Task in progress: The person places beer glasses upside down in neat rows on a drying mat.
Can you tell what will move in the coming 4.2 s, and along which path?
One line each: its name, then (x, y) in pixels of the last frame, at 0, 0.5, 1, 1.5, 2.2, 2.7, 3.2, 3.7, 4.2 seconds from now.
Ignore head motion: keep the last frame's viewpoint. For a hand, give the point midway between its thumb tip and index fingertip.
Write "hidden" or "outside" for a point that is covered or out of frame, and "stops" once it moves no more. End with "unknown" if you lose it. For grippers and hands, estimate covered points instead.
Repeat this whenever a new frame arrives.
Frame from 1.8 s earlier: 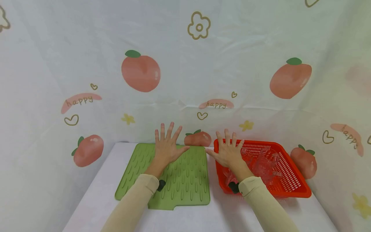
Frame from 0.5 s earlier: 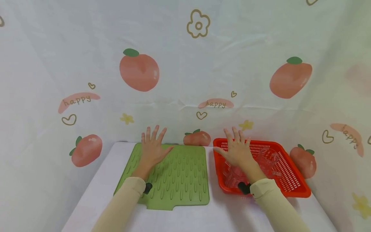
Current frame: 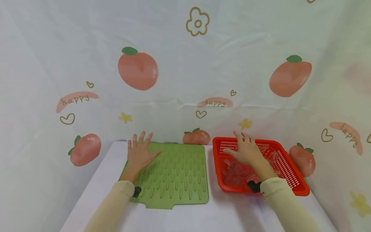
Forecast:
clear glass beer mug: hidden hidden (239, 156) (239, 156) (239, 154) (237, 151) (236, 144) (230, 140) (219, 139)
left hand: (154, 143) (143, 151) (139, 159) (137, 162) unknown
right hand: (229, 141) (232, 144) (231, 149) (231, 152) (232, 150) (234, 143) (237, 137) (238, 135) (230, 135)

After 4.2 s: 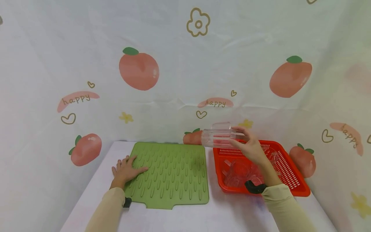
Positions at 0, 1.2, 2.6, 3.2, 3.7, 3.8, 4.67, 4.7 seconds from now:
clear glass beer mug: (219, 139) (187, 143) (160, 150) (153, 152) (150, 152) stops
right hand: (230, 135) (197, 141) (168, 147) (162, 149) (160, 150) (160, 150) (159, 152) (159, 152)

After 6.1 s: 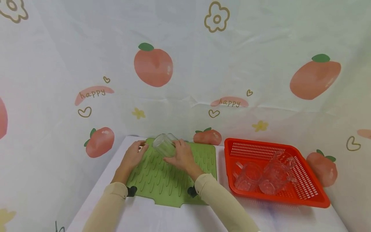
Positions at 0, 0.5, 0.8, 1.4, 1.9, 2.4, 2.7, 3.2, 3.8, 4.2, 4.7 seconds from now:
clear glass beer mug: (165, 146) (165, 146) (164, 145) (162, 143) (159, 143) (157, 144) stops
left hand: (144, 144) (139, 157) stops
right hand: (166, 151) (165, 151) (162, 150) (158, 147) (156, 147) (154, 148) (154, 148) (154, 148) (159, 150) (163, 151) (166, 149)

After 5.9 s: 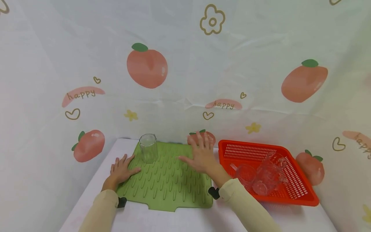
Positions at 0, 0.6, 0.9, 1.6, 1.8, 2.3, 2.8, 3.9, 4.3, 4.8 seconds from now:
clear glass beer mug: (245, 176) (245, 176) (245, 176) (245, 176) (245, 176) (245, 176) (244, 178) (246, 176) (246, 166) (246, 155)
right hand: (182, 147) (197, 148) (204, 150) (227, 158) (232, 162) (236, 171) (236, 175) (241, 169) (243, 158) (249, 146)

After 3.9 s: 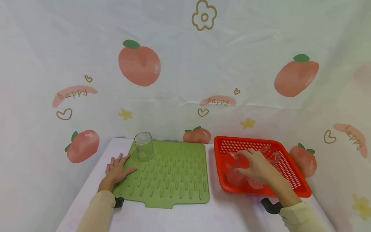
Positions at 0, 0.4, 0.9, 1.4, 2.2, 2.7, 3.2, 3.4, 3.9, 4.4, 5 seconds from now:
clear glass beer mug: (238, 170) (237, 160) (237, 150) (231, 152) (206, 153) (194, 151) (188, 148) (186, 148) (185, 151) stops
right hand: (236, 165) (237, 153) (243, 142) (237, 143) (213, 147) (200, 144) (193, 141) (190, 140) (187, 141) (186, 142) (188, 139)

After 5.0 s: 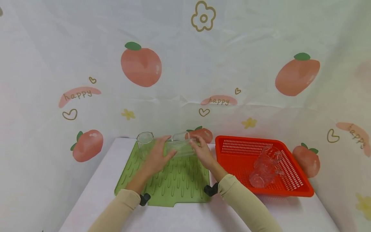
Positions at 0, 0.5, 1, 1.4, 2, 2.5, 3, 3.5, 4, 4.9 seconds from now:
left hand: (171, 144) (175, 147) (176, 148) (175, 146) (178, 145) (173, 141) (153, 129) (133, 128) (121, 138) (128, 157)
right hand: (189, 139) (191, 138) (193, 139) (187, 145) (182, 148) (180, 148) (180, 147) (177, 146) (180, 147) (177, 149)

